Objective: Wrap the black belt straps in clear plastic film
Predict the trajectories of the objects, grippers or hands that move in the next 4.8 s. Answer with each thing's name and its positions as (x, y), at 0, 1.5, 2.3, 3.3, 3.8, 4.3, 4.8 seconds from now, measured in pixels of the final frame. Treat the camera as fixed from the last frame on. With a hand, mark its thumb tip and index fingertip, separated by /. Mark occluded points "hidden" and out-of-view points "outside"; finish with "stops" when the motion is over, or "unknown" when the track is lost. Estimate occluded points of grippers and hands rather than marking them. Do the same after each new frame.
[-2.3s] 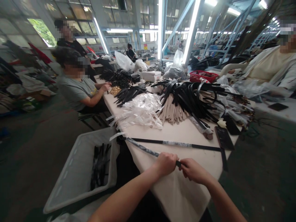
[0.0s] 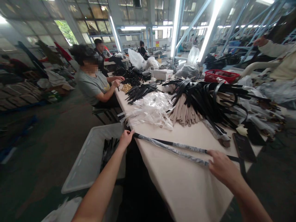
black belt strap: (185, 155) (176, 145) (173, 143) (174, 144) (177, 149) stops
clear plastic sleeve: (172, 150) (186, 147) (180, 146) (181, 146) (178, 149) stops
black belt strap: hidden hidden hidden (202, 101) (206, 124) (214, 176) (214, 189)
clear plastic sleeve: hidden hidden hidden hidden (136, 115) (152, 125) (164, 137)
left hand: (135, 131)/(134, 133) (148, 139)/(146, 131) (193, 147)/(193, 147) (177, 140)/(180, 136) (140, 121)/(139, 118) (153, 134)/(153, 137) (172, 156)/(172, 159)
right hand: (205, 160)/(202, 156) (208, 149)/(204, 140) (199, 150)/(198, 150) (203, 106)/(203, 106) unknown

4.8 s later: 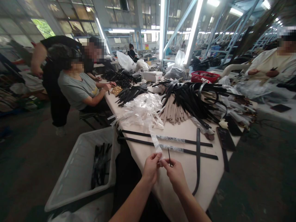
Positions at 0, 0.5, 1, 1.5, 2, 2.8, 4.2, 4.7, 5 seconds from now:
black belt strap: (198, 179) (206, 182) (209, 184) (212, 184) (213, 181) (179, 181) (179, 167) (178, 163) (178, 163)
clear plastic sleeve: (153, 136) (154, 139) (152, 141) (151, 140) (152, 140) (126, 178) (138, 151) (148, 154) (149, 155)
left hand: (162, 154)/(162, 156) (167, 155)/(167, 159) (163, 151)/(164, 153) (167, 154)/(168, 158) (169, 162)/(168, 172) (163, 169)/(162, 182) (167, 158)/(162, 160) (173, 164)/(171, 161) (172, 163)/(172, 162)
right hand: (162, 160)/(161, 163) (169, 159)/(168, 165) (173, 160)/(169, 166) (171, 161)/(170, 171) (173, 170)/(172, 178) (174, 181)/(174, 188) (178, 168)/(181, 177) (182, 165)/(184, 173) (183, 166)/(185, 172)

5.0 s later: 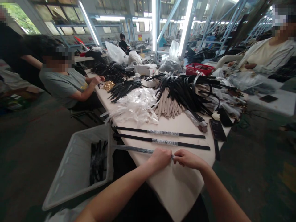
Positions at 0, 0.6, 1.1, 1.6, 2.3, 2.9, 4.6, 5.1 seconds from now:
black belt strap: (172, 156) (172, 152) (167, 152) (160, 144) (164, 141) (163, 143) stops
clear plastic sleeve: (144, 150) (161, 151) (165, 153) (176, 146) (166, 141) stops
left hand: (166, 157)/(166, 157) (126, 142)/(126, 141) (118, 153)/(117, 159) (105, 139)/(104, 145) (174, 142)/(174, 143) unknown
right hand: (176, 159)/(178, 165) (192, 154)/(194, 157) (121, 161)/(122, 150) (167, 146)/(167, 144) (191, 137)/(186, 137) (192, 114)/(195, 114) unknown

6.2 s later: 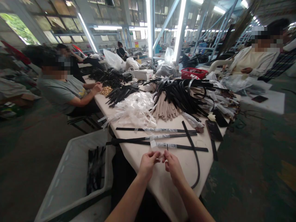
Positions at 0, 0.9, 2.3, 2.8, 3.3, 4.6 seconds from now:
black belt strap: (199, 170) (198, 167) (178, 170) (177, 160) (173, 158) (170, 160)
clear plastic sleeve: (152, 142) (146, 140) (138, 146) (145, 149) (142, 149) (159, 159)
left hand: (160, 152)/(161, 154) (152, 147)/(153, 149) (167, 164)/(168, 177) (166, 155)/(165, 156) (172, 159)/(170, 158) (112, 151)/(111, 154)
right hand: (167, 151)/(162, 158) (163, 162)/(162, 168) (171, 168)/(172, 177) (181, 164)/(182, 170) (176, 161)/(178, 166) (119, 153)/(120, 149)

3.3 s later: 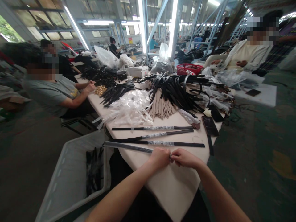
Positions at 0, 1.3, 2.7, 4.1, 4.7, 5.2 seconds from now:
black belt strap: (170, 156) (166, 158) (157, 143) stops
clear plastic sleeve: (139, 149) (155, 158) (160, 143) stops
black belt strap: hidden hidden (159, 102) hidden (163, 166) (169, 171)
clear plastic sleeve: hidden hidden hidden (135, 131) (138, 143) (144, 141)
left hand: (169, 158)/(167, 156) (107, 153)/(107, 157) (124, 127)/(125, 124) (148, 151)/(148, 151) (156, 166)/(156, 168) (154, 151)/(155, 154)
right hand: (173, 159)/(175, 165) (115, 155)/(115, 151) (157, 111)/(157, 111) unknown

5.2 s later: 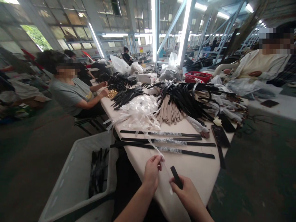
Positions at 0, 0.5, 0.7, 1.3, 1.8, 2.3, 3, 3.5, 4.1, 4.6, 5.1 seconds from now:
black belt strap: (177, 178) (185, 175) (186, 177) (205, 181) (208, 189) (208, 184) (205, 177) (195, 151) (184, 151) (187, 153) hidden
clear plastic sleeve: (153, 145) (165, 144) (167, 143) (170, 146) (163, 140) (161, 143) (153, 140) (152, 127) (160, 130) (162, 133) (160, 133)
left hand: (161, 156)/(162, 158) (160, 137)/(161, 138) (167, 136)/(164, 137) (159, 122)/(158, 122) (139, 120)/(138, 120) (126, 131)/(127, 132) (119, 128)/(117, 130) (122, 110)/(120, 111) (175, 150)/(175, 151) (176, 146)/(174, 148) (175, 145)/(174, 150)
right hand: (171, 182)/(169, 185) (179, 180)/(177, 180) (180, 181)/(179, 183) (195, 187)/(194, 190) (204, 169)/(199, 165) (202, 152)/(203, 155) (195, 148)/(195, 152) (187, 147)/(185, 151) (177, 146)/(174, 151) (178, 148)/(176, 150) unknown

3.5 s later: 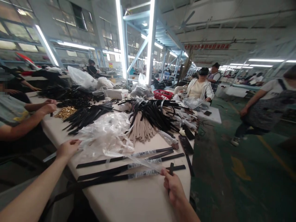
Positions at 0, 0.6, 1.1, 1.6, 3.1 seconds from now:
black belt strap: (171, 171) (162, 175) (164, 178) hidden (148, 190)
clear plastic sleeve: (125, 154) (135, 157) (136, 160) (134, 161) (131, 163)
left hand: (82, 139)/(78, 141) (152, 178)/(153, 178) (152, 173)/(151, 175) (151, 171)/(152, 177) (141, 181)/(140, 188)
right hand: (163, 169)/(162, 174) (153, 172)/(151, 178) (155, 174)/(154, 177) unknown

